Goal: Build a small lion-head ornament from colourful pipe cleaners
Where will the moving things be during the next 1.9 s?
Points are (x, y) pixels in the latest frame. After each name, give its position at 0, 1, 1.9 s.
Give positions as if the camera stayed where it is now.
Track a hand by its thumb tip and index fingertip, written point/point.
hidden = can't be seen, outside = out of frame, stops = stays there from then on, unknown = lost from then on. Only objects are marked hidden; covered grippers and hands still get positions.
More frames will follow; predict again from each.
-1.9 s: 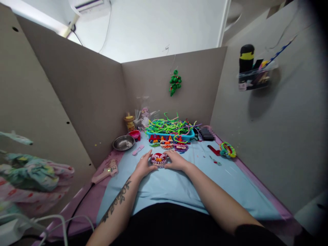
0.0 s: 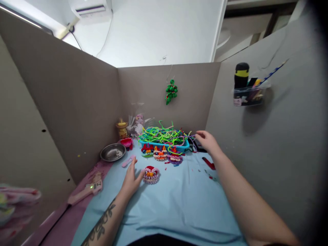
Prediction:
left hand: (143, 171)/(135, 157) (142, 170)/(136, 160) (142, 173)/(140, 164)
right hand: (196, 135)/(195, 132) (186, 130)/(186, 131) (166, 146)/(165, 133)

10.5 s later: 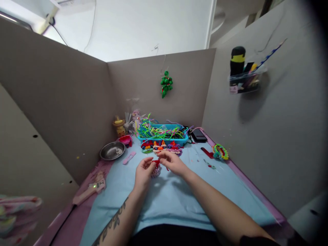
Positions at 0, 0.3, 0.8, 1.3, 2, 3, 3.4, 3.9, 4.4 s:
red and pink lion-head ornament: (156, 170) (156, 170) (156, 170) (156, 170) (156, 170) (156, 170) (156, 170) (153, 169) (152, 163)
long red pipe cleaner: (157, 162) (159, 163) (158, 163) (157, 165) (157, 162) (153, 161) (155, 164) (175, 148) (174, 151)
left hand: (156, 162)/(153, 159) (157, 164)/(156, 161) (157, 165)/(156, 163) (157, 167)/(159, 169) (153, 164)/(154, 168) (155, 165)/(155, 165) (154, 165)/(155, 165) (153, 175)/(152, 157) (154, 161)/(149, 149)
right hand: (161, 159)/(159, 157) (160, 159)/(162, 163) (160, 162)/(161, 164) (161, 165)/(162, 167) (164, 161)/(166, 163) (159, 164)/(159, 166) (164, 156)/(165, 157) (177, 151)/(178, 148) (175, 153)/(176, 150)

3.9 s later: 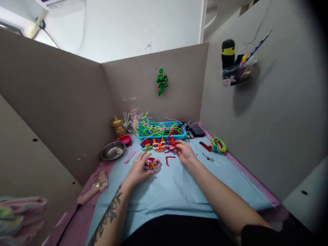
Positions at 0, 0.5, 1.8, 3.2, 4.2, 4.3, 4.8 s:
red and pink lion-head ornament: (153, 165) (151, 159) (148, 160) stops
long red pipe cleaner: (173, 143) (172, 146) (152, 160) (152, 153) (149, 159) (149, 159) (150, 156)
left hand: (153, 171)/(151, 154) (152, 158)/(147, 146) (157, 166)/(158, 169) (155, 162)/(156, 159) (150, 161)/(152, 161) stops
right hand: (175, 146)/(175, 143) (173, 149)/(174, 145) (162, 158)/(160, 155) (159, 159)/(161, 160) (159, 162)/(161, 163) (158, 162)/(161, 163) (158, 162)/(159, 160)

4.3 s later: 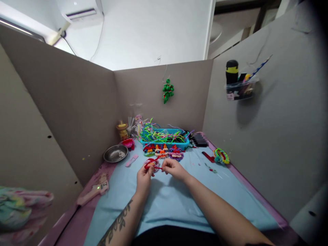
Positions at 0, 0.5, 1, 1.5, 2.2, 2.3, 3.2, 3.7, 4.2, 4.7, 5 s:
long red pipe cleaner: (153, 164) (153, 161) (154, 162) (157, 173) (156, 188) (156, 187) (156, 188) (154, 187) (165, 182) (163, 177) (164, 179)
short red pipe cleaner: (170, 168) (170, 168) (170, 168) (170, 168) (168, 163) (168, 162) (174, 173) (163, 170) (167, 168) hidden hidden
left hand: (153, 166)/(155, 166) (154, 167)/(155, 168) (155, 167)/(156, 167) (153, 166)/(152, 161) (154, 167)/(156, 161) (155, 166)/(157, 161) (157, 168)/(158, 166) (156, 170)/(159, 169) (161, 164)/(162, 163) (159, 166)/(161, 162) (159, 166)/(162, 167)
right hand: (162, 168)/(163, 169) (162, 168)/(162, 166) (162, 166)/(164, 168) (169, 167)/(169, 169) (169, 164)/(168, 165) (168, 161)/(168, 162) (164, 165)/(167, 167) (164, 171)/(166, 171) (167, 164)/(169, 162) (163, 167)/(162, 171) (161, 170)/(162, 175)

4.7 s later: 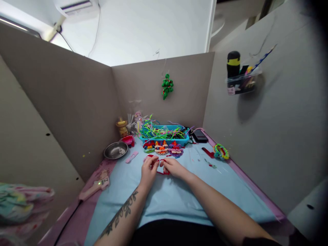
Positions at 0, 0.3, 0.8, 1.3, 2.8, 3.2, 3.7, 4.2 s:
long red pipe cleaner: (162, 173) (163, 175) (162, 177) (164, 178) (164, 182) (163, 187) (163, 185) (163, 178)
left hand: (158, 162)/(160, 159) (158, 162)/(161, 163) (160, 163)/(161, 164) (162, 165)/(160, 162) (162, 164)/(161, 168) (162, 166)/(159, 168) (163, 169)/(162, 170) (161, 168)/(163, 169)

